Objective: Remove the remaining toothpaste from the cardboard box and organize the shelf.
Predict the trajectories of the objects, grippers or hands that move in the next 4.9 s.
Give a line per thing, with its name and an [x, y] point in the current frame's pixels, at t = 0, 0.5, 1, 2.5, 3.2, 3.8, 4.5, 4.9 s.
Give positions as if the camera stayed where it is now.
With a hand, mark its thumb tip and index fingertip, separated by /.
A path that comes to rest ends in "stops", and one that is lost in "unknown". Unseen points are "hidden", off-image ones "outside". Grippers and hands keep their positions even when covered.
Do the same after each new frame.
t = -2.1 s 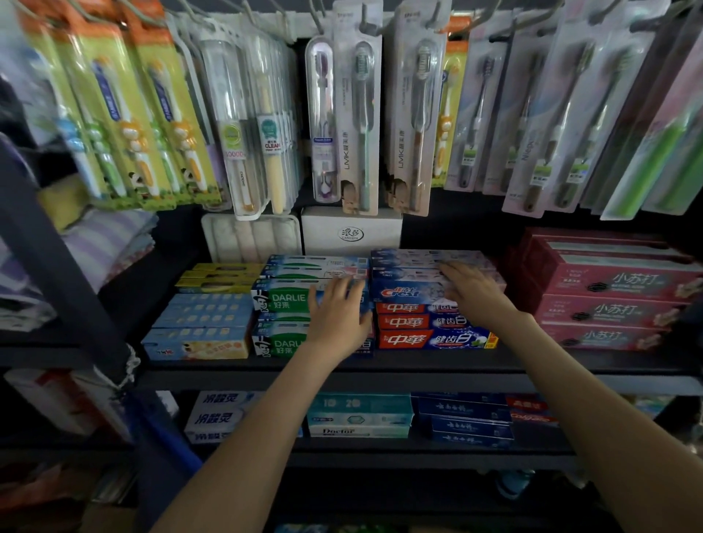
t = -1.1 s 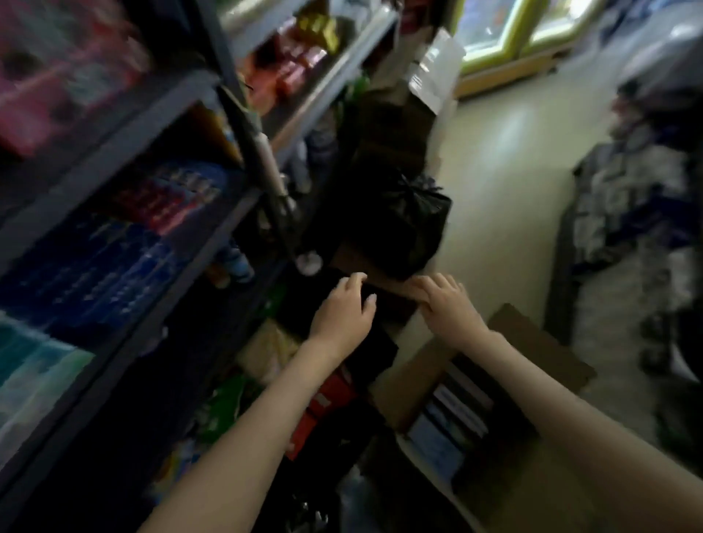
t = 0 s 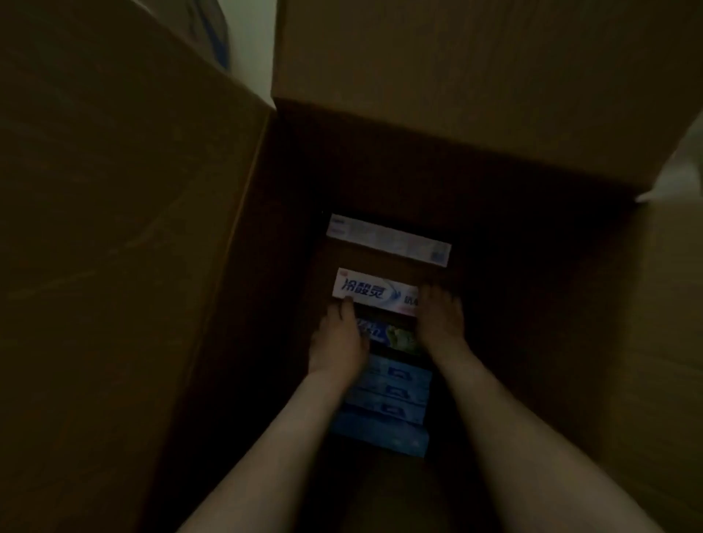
white toothpaste box: [389, 295] [437, 382] hidden hidden hidden hidden hidden hidden
white toothpaste box: [389, 240] [389, 240] [389, 240] [389, 240] [389, 240] [389, 240] [389, 240] [372, 245]
left hand: [364, 328]/[348, 293] [351, 453]/[336, 322] unknown
right hand: [423, 313]/[423, 284] [480, 412]/[471, 339] unknown

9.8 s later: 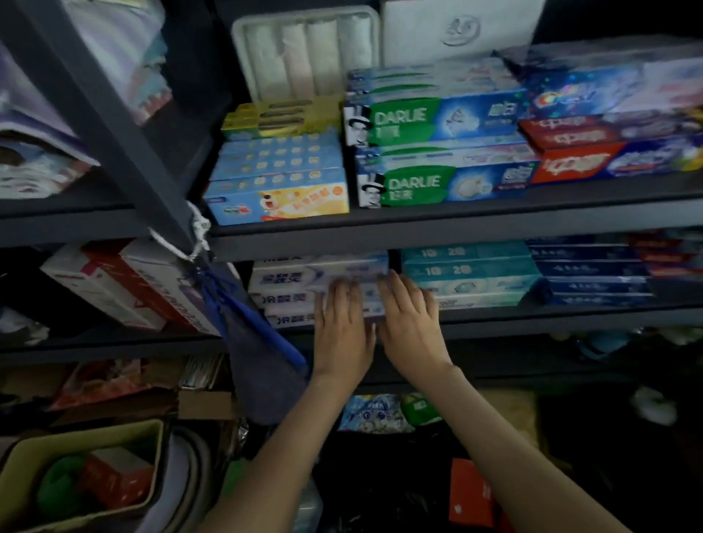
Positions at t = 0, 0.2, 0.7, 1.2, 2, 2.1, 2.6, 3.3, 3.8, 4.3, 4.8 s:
blue and green Crest toothpaste box: hidden hidden hidden outside outside outside outside outside outside outside [529, 400]
left hand: [367, 329]/[350, 287] [465, 393]/[454, 350] outside outside outside outside outside outside outside outside [496, 406]/[475, 350]
right hand: [382, 334]/[384, 285] [475, 384]/[484, 345] outside outside outside outside outside outside outside outside [622, 407]/[627, 343]

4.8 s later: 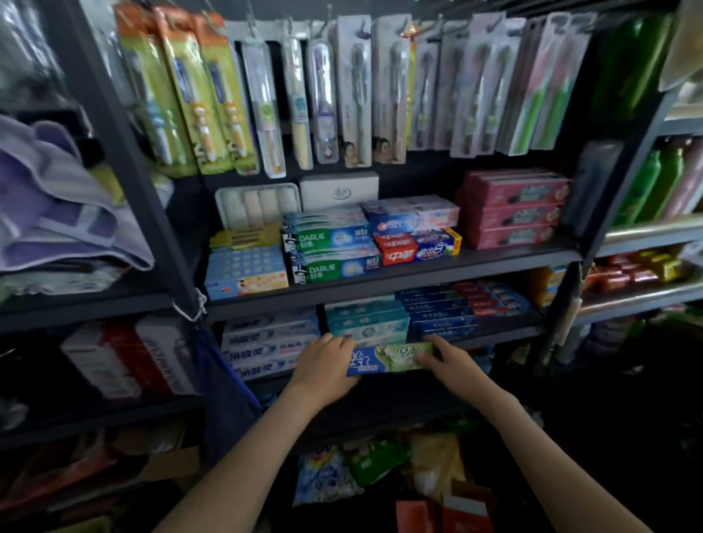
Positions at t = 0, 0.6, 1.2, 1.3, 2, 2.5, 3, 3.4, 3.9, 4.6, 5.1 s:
blue and green Crest toothpaste box: [379, 359] [356, 265] [352, 280] [354, 280] [399, 284] [374, 316] [363, 301] [345, 318] [372, 264] [421, 225] [419, 224]
left hand: [366, 366]/[356, 344] [303, 280]/[290, 263] [299, 289]/[292, 282] [302, 290]/[294, 285] [346, 284]/[356, 297] [327, 327]/[321, 319] [313, 301]/[310, 301] [296, 322]/[291, 324] [318, 277]/[311, 260] [388, 235]/[390, 231] [395, 234]/[374, 216]
right hand: [412, 352]/[420, 330] [399, 258]/[402, 257] [392, 267]/[396, 265] [395, 264]/[400, 261] [435, 269]/[436, 274] [414, 307]/[417, 294] [390, 289]/[401, 279] [384, 297]/[387, 298] [413, 260]/[418, 248] [456, 235]/[461, 214] [448, 237]/[464, 215]

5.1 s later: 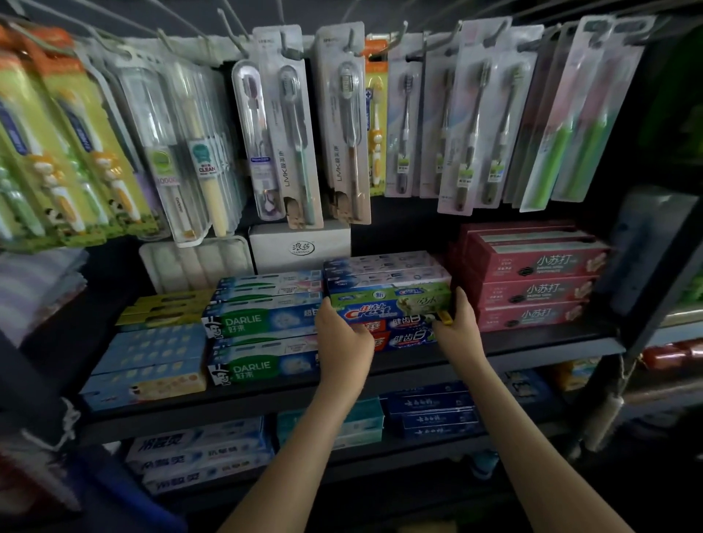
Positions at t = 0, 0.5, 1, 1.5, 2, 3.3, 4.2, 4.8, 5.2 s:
left hand: [353, 323]/[328, 294] outside/[471, 485] outside outside outside outside outside outside outside
right hand: [433, 319]/[456, 288] outside/[534, 521] outside outside outside outside outside outside outside

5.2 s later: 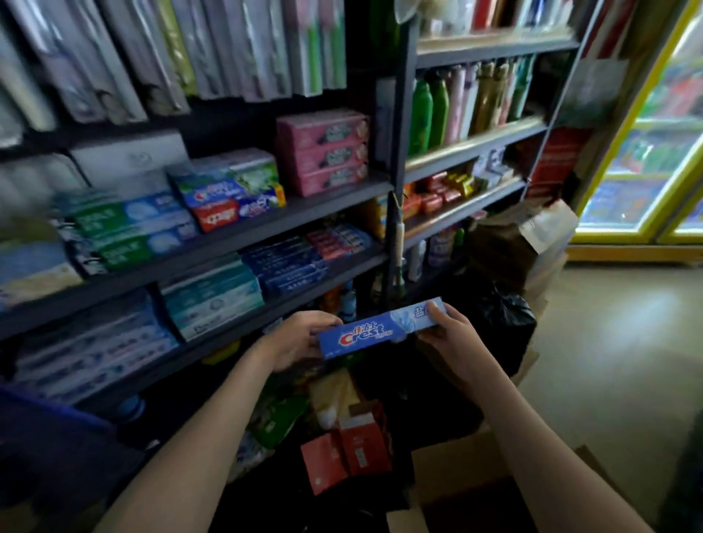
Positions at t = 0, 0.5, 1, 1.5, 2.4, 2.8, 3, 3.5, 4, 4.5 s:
blue Crest toothpaste box: [381, 327] [276, 233] [237, 189] [239, 191] hidden hidden hidden hidden hidden hidden
left hand: [336, 319]/[344, 329] [213, 229]/[212, 235] [187, 205]/[172, 189] [212, 206]/[180, 186] [465, 402]/[470, 386] outside/[494, 519] outside outside/[464, 532] outside/[468, 532] outside
right hand: [427, 306]/[420, 309] [316, 215]/[314, 226] [281, 185]/[281, 169] [277, 196]/[276, 173] [501, 438]/[509, 435] outside outside outside outside outside

